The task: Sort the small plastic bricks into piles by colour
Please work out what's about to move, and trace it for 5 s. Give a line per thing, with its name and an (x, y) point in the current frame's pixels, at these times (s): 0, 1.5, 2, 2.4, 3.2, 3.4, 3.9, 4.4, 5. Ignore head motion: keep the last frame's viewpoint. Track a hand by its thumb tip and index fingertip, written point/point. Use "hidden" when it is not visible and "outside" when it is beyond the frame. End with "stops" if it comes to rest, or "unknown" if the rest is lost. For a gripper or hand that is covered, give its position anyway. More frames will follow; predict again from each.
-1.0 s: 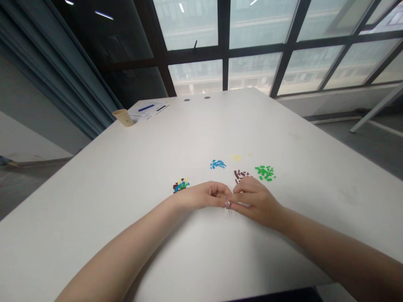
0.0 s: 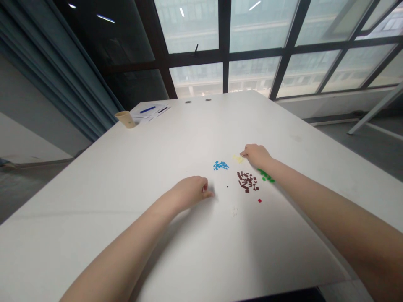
small pale yellow brick: hidden hidden hidden hidden hidden hidden hidden (236, 194) (244, 161)
left hand: (213, 193)/(206, 194) (219, 186)/(218, 189) (209, 167)/(214, 165) (189, 166)/(192, 164) (181, 166)/(186, 166) (184, 171)/(187, 171) (200, 173)/(200, 175) (240, 196)/(237, 199) (261, 270)/(255, 263)
right hand: (245, 155)/(243, 156) (240, 194)/(235, 194) (238, 197)/(233, 199) (241, 196)/(235, 198) (241, 196)/(237, 200) (241, 196)/(237, 200) (241, 194)/(235, 195) (241, 198)/(235, 197) (247, 160)/(245, 162)

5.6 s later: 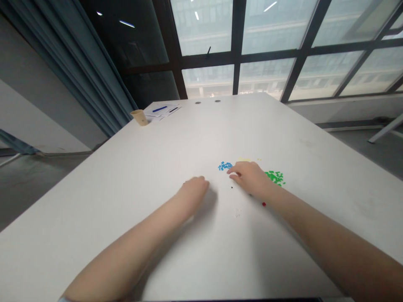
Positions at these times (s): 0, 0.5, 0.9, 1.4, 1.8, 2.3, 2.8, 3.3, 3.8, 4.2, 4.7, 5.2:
small pale yellow brick: hidden hidden hidden (221, 178) (220, 177) (255, 158) (254, 162) hidden hidden hidden hidden hidden
small pale yellow brick: hidden hidden hidden hidden hidden hidden hidden (230, 178) (229, 175) (256, 156) (253, 165) hidden
left hand: (200, 194)/(205, 195) (198, 179)/(200, 180) (202, 179)/(204, 181) (222, 181)/(219, 181) (221, 177)/(217, 177) (222, 181)/(219, 177) (228, 191)/(226, 186) (228, 178)/(222, 170) (222, 172)/(220, 166) (207, 180)/(212, 178) (214, 180)/(215, 179) (191, 179)/(194, 179)
right hand: (232, 175)/(229, 175) (218, 218)/(224, 215) (220, 205)/(227, 205) (222, 182)/(219, 179) (223, 179)/(218, 178) (256, 158)/(254, 159) (256, 161)/(256, 162) (232, 177)/(230, 182) (229, 177)/(230, 182) (255, 156)/(255, 159) (256, 163)/(255, 166) (248, 164)/(252, 170)

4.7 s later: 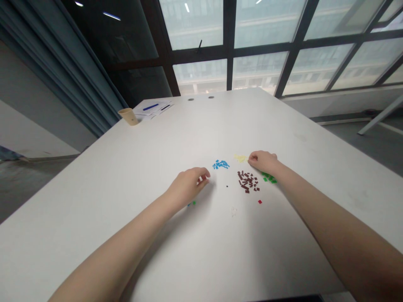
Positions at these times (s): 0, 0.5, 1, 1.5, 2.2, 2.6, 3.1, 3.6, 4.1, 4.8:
small green brick: hidden hidden hidden (217, 175) (225, 174) (265, 163) (280, 171) hidden hidden hidden
left hand: (207, 180)/(209, 179) (184, 180)/(188, 179) (189, 182)/(192, 184) (218, 175)/(217, 177) (220, 173)/(217, 180) (225, 180)/(221, 187) (231, 196)/(230, 201) (199, 180)/(203, 182) (189, 177)/(190, 177) (197, 174)/(201, 175)
right hand: (251, 160)/(251, 163) (242, 162)/(247, 167) (227, 203)/(239, 206) (222, 177)/(220, 174) (227, 174)/(226, 176) (269, 164)/(267, 167) (283, 170)/(283, 172) unknown

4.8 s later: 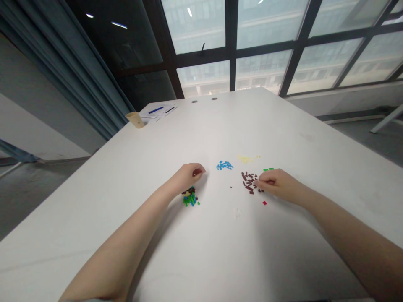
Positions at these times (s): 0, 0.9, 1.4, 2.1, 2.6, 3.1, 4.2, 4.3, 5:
small pale yellow brick: hidden (238, 194) (247, 188) (251, 156) hidden hidden hidden hidden hidden
left hand: (201, 175)/(205, 175) (236, 196)/(235, 193) (225, 209)/(222, 208) (226, 217)/(221, 211) (191, 180)/(193, 179) (194, 181)/(195, 179) (191, 178)/(194, 181) (192, 177)/(194, 182) (238, 196)/(237, 200)
right hand: (255, 183)/(272, 189) (240, 197)/(243, 207) (249, 187)/(247, 193) (251, 156)/(251, 156) (262, 153)/(259, 154) (252, 157)/(250, 158) (256, 174)/(254, 177) (256, 175)/(254, 178) (243, 200)/(239, 195)

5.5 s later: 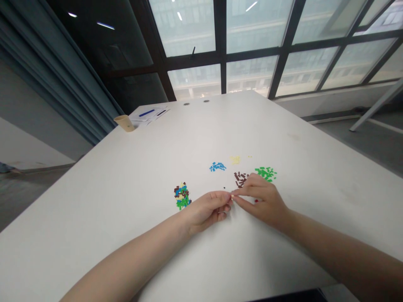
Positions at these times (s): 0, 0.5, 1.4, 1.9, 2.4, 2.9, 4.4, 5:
small pale yellow brick: (232, 195) (241, 159) hidden hidden hidden hidden hidden hidden
left hand: (232, 196)/(235, 204) (243, 288)/(249, 298) (182, 184)/(185, 184) (186, 179)/(189, 181) (231, 196)/(229, 203) (233, 195)/(230, 206) (184, 184)/(188, 185) (212, 186)/(215, 186)
right hand: (237, 193)/(233, 193) (244, 160)/(243, 160) (244, 183)/(248, 191) (243, 183)/(245, 190) (237, 198)/(233, 193) (237, 199)/(234, 201) (257, 172)/(253, 174) (238, 187)/(233, 190)

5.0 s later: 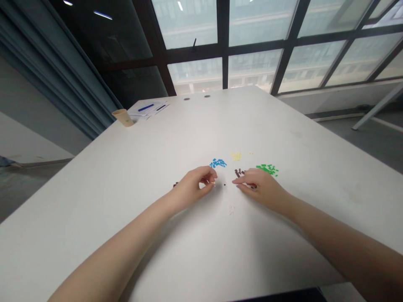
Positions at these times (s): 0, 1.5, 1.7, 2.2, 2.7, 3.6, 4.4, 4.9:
small pale yellow brick: (215, 180) (248, 165) (250, 161) (243, 159) hidden hidden hidden hidden
small blue brick: hidden hidden hidden hidden hidden (229, 193) (239, 181) (220, 168)
left hand: (212, 183)/(215, 183) (210, 187)/(209, 185) (192, 181)/(191, 183) (191, 179)/(190, 181) (181, 183)/(184, 183) (229, 193)/(226, 198) (231, 212)/(231, 212) (184, 178)/(187, 177)
right hand: (239, 184)/(234, 187) (249, 167)/(248, 167) (251, 159)/(251, 160) (244, 159)/(245, 158) (246, 173)/(248, 179) (232, 194)/(229, 191) (242, 185)/(241, 184) (222, 168)/(221, 169)

